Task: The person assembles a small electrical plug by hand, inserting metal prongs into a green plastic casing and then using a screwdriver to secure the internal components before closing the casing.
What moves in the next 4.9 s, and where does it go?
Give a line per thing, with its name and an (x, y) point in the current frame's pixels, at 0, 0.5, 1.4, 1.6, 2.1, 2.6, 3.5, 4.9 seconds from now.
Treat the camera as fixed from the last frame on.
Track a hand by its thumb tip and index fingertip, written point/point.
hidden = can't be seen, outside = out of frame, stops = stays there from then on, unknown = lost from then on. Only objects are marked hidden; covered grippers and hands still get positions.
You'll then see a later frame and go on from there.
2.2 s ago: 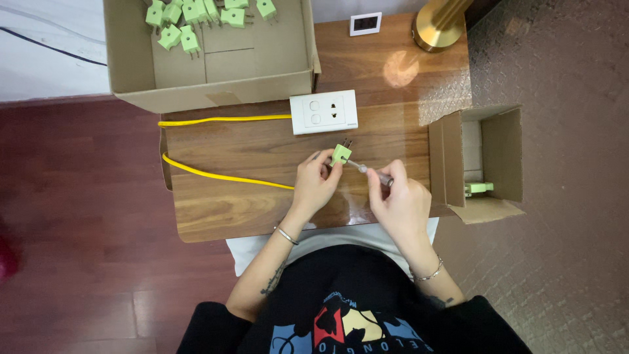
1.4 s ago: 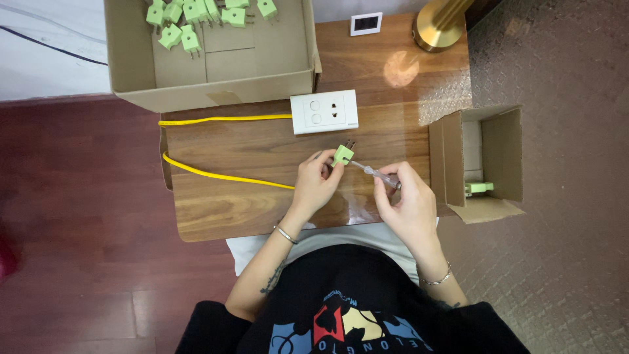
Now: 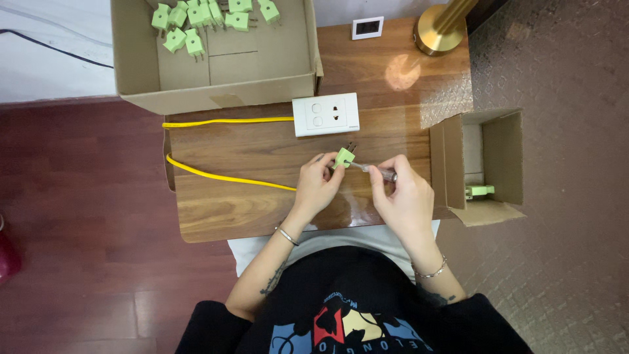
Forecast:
clear-handled screwdriver: (371, 169) (372, 175) (370, 174) (373, 174) (372, 175) (369, 174) (378, 170) (386, 130)
right hand: (371, 171)/(381, 171) (378, 187)/(377, 179) (376, 181)/(376, 177) (380, 184)/(377, 177) (378, 184)/(377, 178) (371, 183)/(372, 176) (383, 173)/(389, 172) (382, 151)/(383, 149)

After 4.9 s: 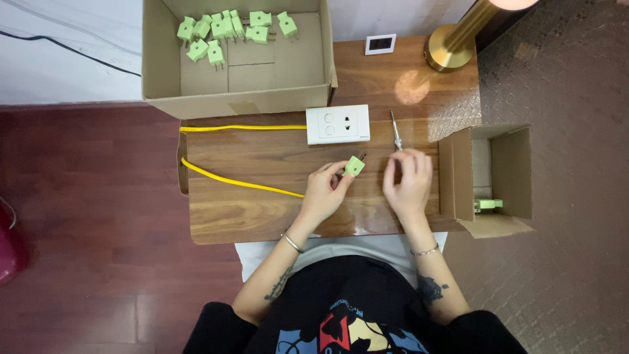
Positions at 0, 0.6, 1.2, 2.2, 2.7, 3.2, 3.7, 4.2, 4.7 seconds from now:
green plastic plug: (354, 166) (356, 160) (361, 118) (348, 118) stops
yellow cable: (243, 184) (245, 175) (256, 137) stops
left hand: (350, 176)/(350, 165) (353, 174)/(349, 162) (338, 137)/(324, 119) (339, 133)/(330, 116) (340, 135)/(330, 118) (339, 135)/(330, 120) (333, 132)/(329, 120) (327, 127)/(310, 119) (326, 128)/(309, 117)
right hand: (392, 161)/(393, 159) (359, 158)/(351, 153) (353, 122)/(354, 111) (336, 124)/(346, 110) stops

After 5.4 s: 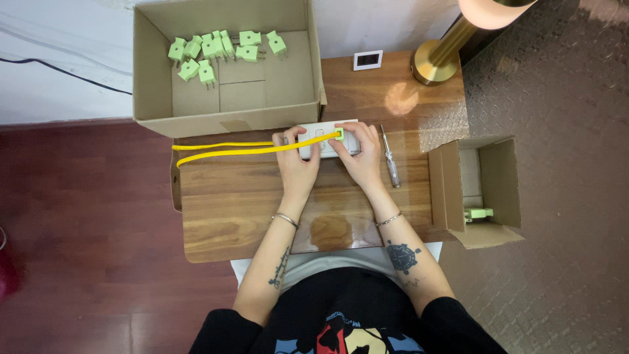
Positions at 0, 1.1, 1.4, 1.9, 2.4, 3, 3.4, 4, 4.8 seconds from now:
left hand: (317, 144)/(304, 134) (339, 157)/(316, 130) stops

